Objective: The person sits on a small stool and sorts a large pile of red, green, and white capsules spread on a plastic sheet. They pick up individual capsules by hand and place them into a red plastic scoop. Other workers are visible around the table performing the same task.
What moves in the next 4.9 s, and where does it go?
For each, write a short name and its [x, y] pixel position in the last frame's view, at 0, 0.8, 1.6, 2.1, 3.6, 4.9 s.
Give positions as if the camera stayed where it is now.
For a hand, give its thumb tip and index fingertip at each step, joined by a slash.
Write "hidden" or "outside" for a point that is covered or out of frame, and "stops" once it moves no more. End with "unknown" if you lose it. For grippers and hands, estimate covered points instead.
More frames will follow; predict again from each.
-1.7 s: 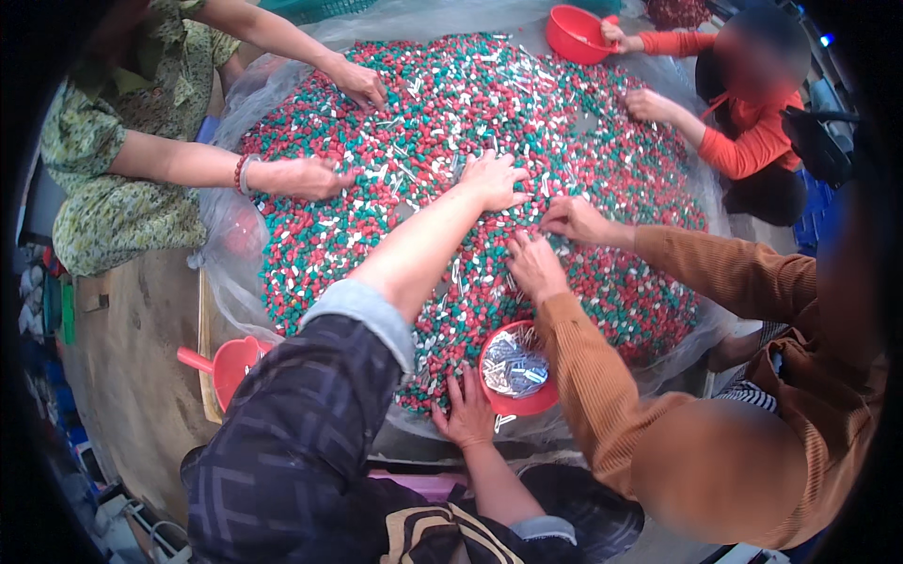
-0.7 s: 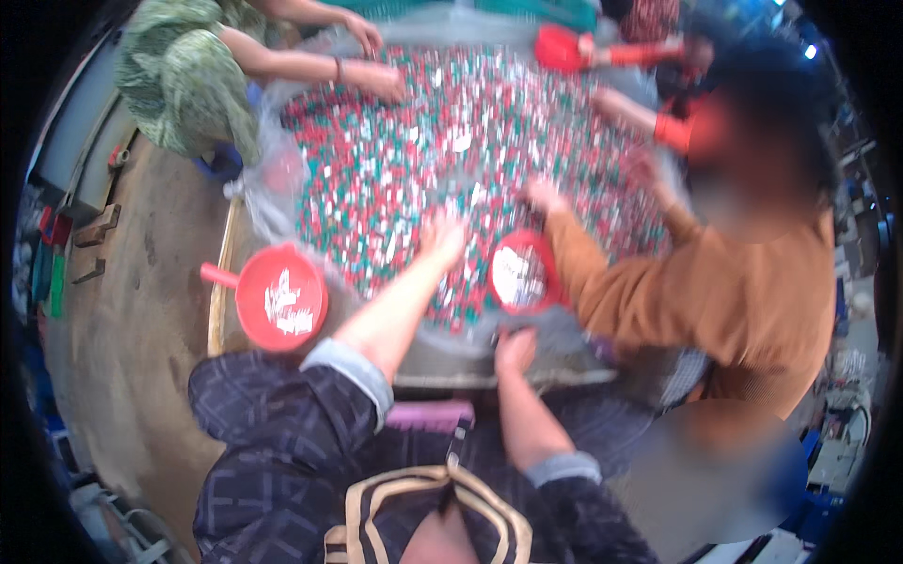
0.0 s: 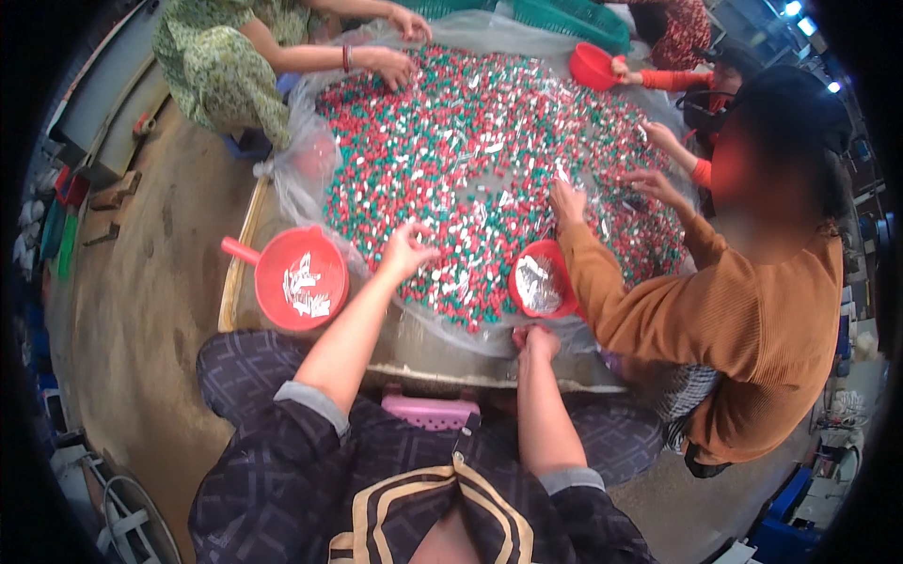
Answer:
white plastic stick: hidden [421, 233] [405, 222] [415, 226] hidden hidden
left hand: [441, 257]/[431, 236] [426, 232]/[422, 232] [402, 218]/[408, 219] [419, 228]/[414, 230] [360, 218]/[352, 203] [490, 410]/[490, 399]
right hand: [530, 329]/[534, 324] [464, 288]/[475, 292] [492, 293]/[494, 292] [478, 294]/[484, 296] [530, 272]/[540, 259] [599, 414]/[617, 389]

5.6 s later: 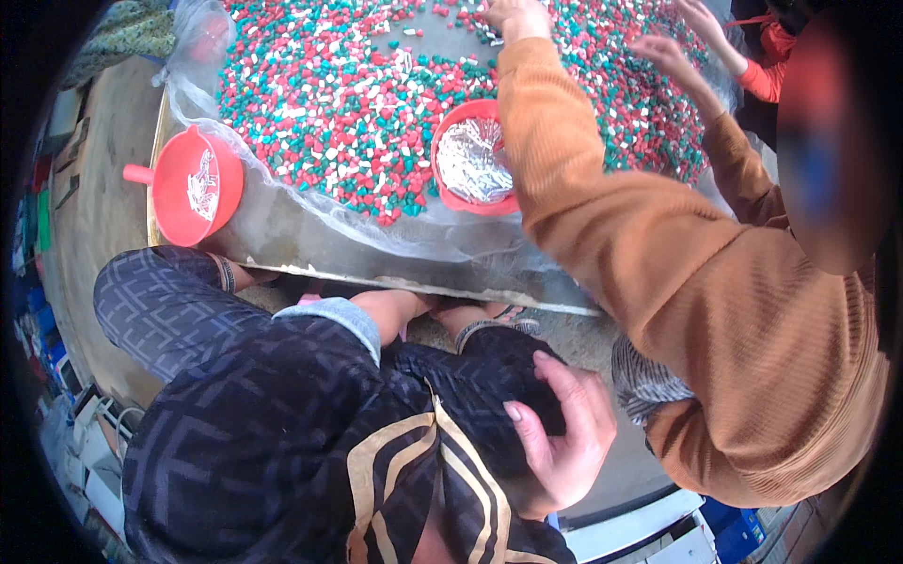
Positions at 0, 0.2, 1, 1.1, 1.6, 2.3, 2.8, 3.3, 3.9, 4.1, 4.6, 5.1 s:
left hand: [430, 301]/[430, 291] [431, 300]/[430, 291] [258, 127]/[257, 127] [200, 140]/[201, 145] [379, 111]/[375, 107] [349, 61]/[347, 58] [397, 63]/[411, 57] [394, 126]/[400, 118] [320, 79]/[328, 75] [356, 67]/[362, 48] [359, 40]/[359, 33] [342, 73]/[339, 70]
right hand: [504, 406]/[542, 359] [507, 398]/[543, 353] [488, 371]/[520, 317] [449, 353]/[478, 285] [356, 193]/[374, 176] [407, 144]/[398, 139] [393, 150]/[383, 142] [423, 141]/[394, 141] [393, 139]/[383, 149] [383, 140]/[375, 150] [382, 149]/[377, 156] [384, 135]/[383, 145]

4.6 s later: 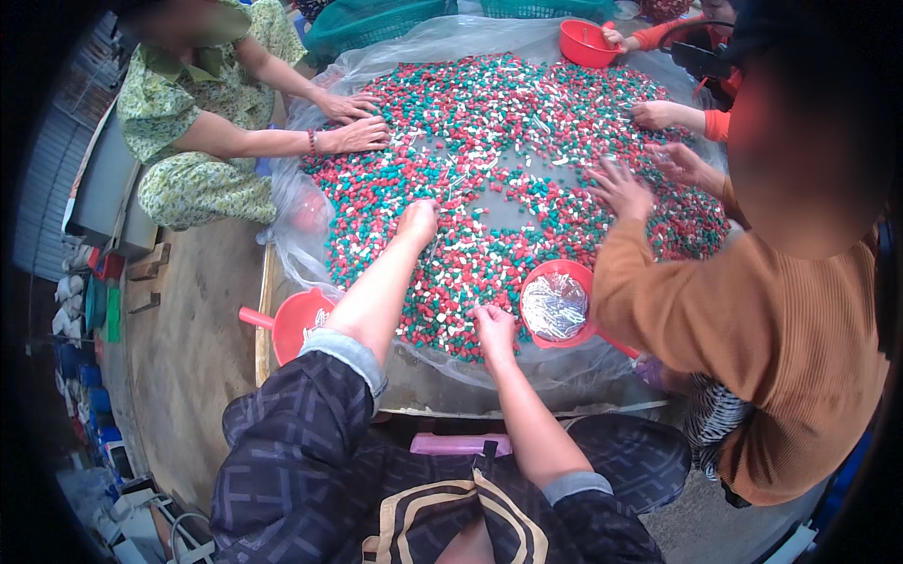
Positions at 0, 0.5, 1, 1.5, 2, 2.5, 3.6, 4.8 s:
left hand: [436, 216]/[435, 210] [429, 246]/[424, 242] [510, 245]/[515, 238] [527, 259]/[524, 249] [532, 258]/[524, 248] [542, 262]/[547, 242] [428, 299]/[427, 282] [448, 294]/[446, 284]
right hand: [475, 308]/[470, 314] [478, 298]/[478, 306] [504, 297]/[519, 286] [499, 301]/[514, 286] [500, 302]/[513, 288] [494, 309]/[505, 294] [474, 329]/[482, 306] [469, 322]/[478, 305]

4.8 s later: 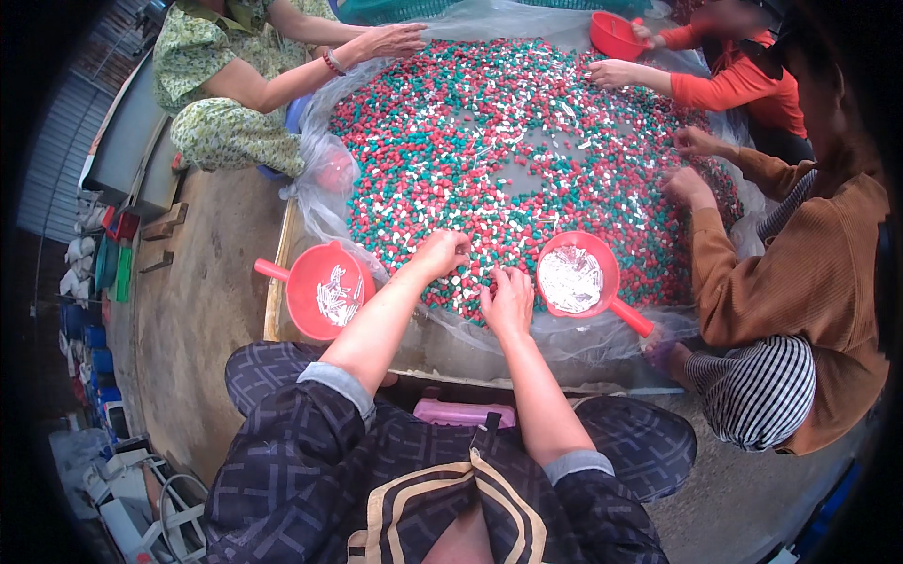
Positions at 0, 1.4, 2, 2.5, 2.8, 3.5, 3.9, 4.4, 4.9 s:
left hand: [466, 261]/[465, 251] [412, 226]/[410, 216] [477, 215]/[476, 207] [544, 228]/[540, 215] [547, 225]/[540, 218] [453, 239]/[459, 233] [478, 220]/[476, 214] [489, 218]/[486, 214] [479, 251]/[481, 244]
right hand: [485, 290]/[495, 272] [477, 325]/[514, 268] [476, 325]/[514, 269] [473, 327]/[506, 269] unknown

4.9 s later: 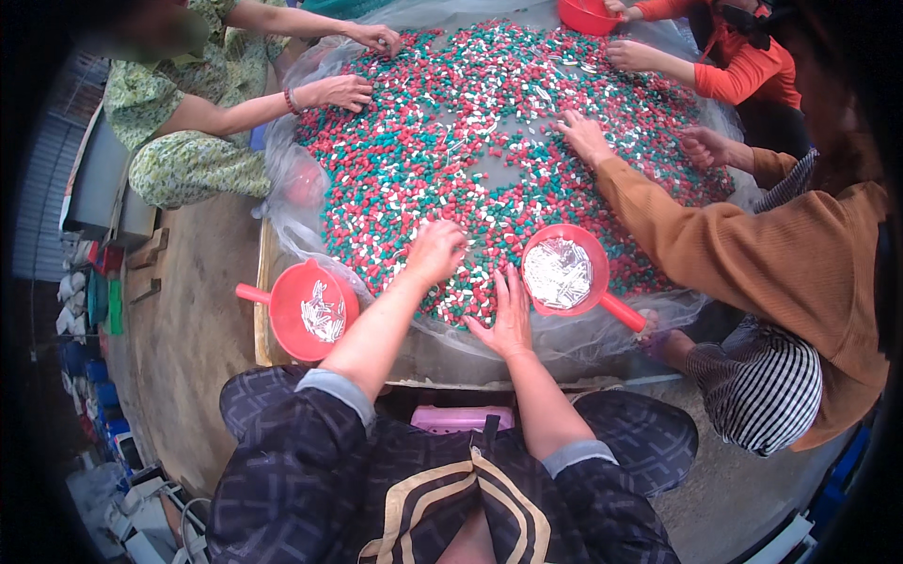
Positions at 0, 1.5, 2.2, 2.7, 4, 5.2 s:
left hand: [461, 252]/[462, 246] [462, 252]/[460, 229] [457, 245]/[449, 234] [533, 260]/[526, 240] [394, 191]/[403, 180] [417, 211]/[424, 190]
right hand: [467, 321]/[499, 271] [472, 315]/[498, 272] [488, 309]/[495, 291] [495, 319]/[522, 291] [499, 346]/[569, 310] [501, 349]/[572, 313]

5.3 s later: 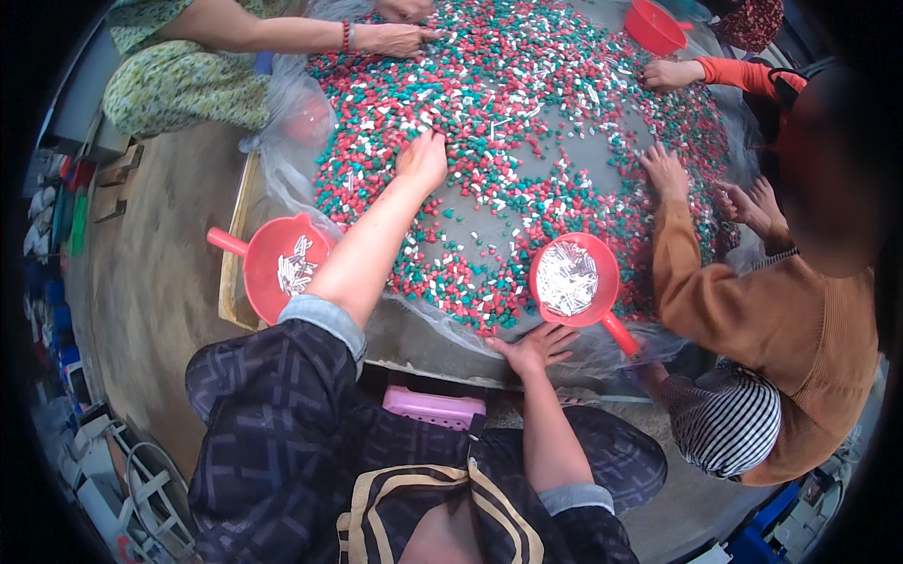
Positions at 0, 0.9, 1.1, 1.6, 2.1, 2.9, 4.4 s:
left hand: [436, 156]/[440, 141] [520, 204]/[531, 182] [504, 207]/[514, 188] [497, 139]/[498, 136] [507, 227]/[508, 223] [427, 181]/[429, 172] [560, 266]/[565, 240]
right hand: [484, 344]/[562, 320] [481, 348]/[558, 325] [483, 344]/[559, 323] [480, 346]/[558, 322] [481, 340]/[561, 315] [485, 336]/[565, 311] [463, 321]/[510, 280]

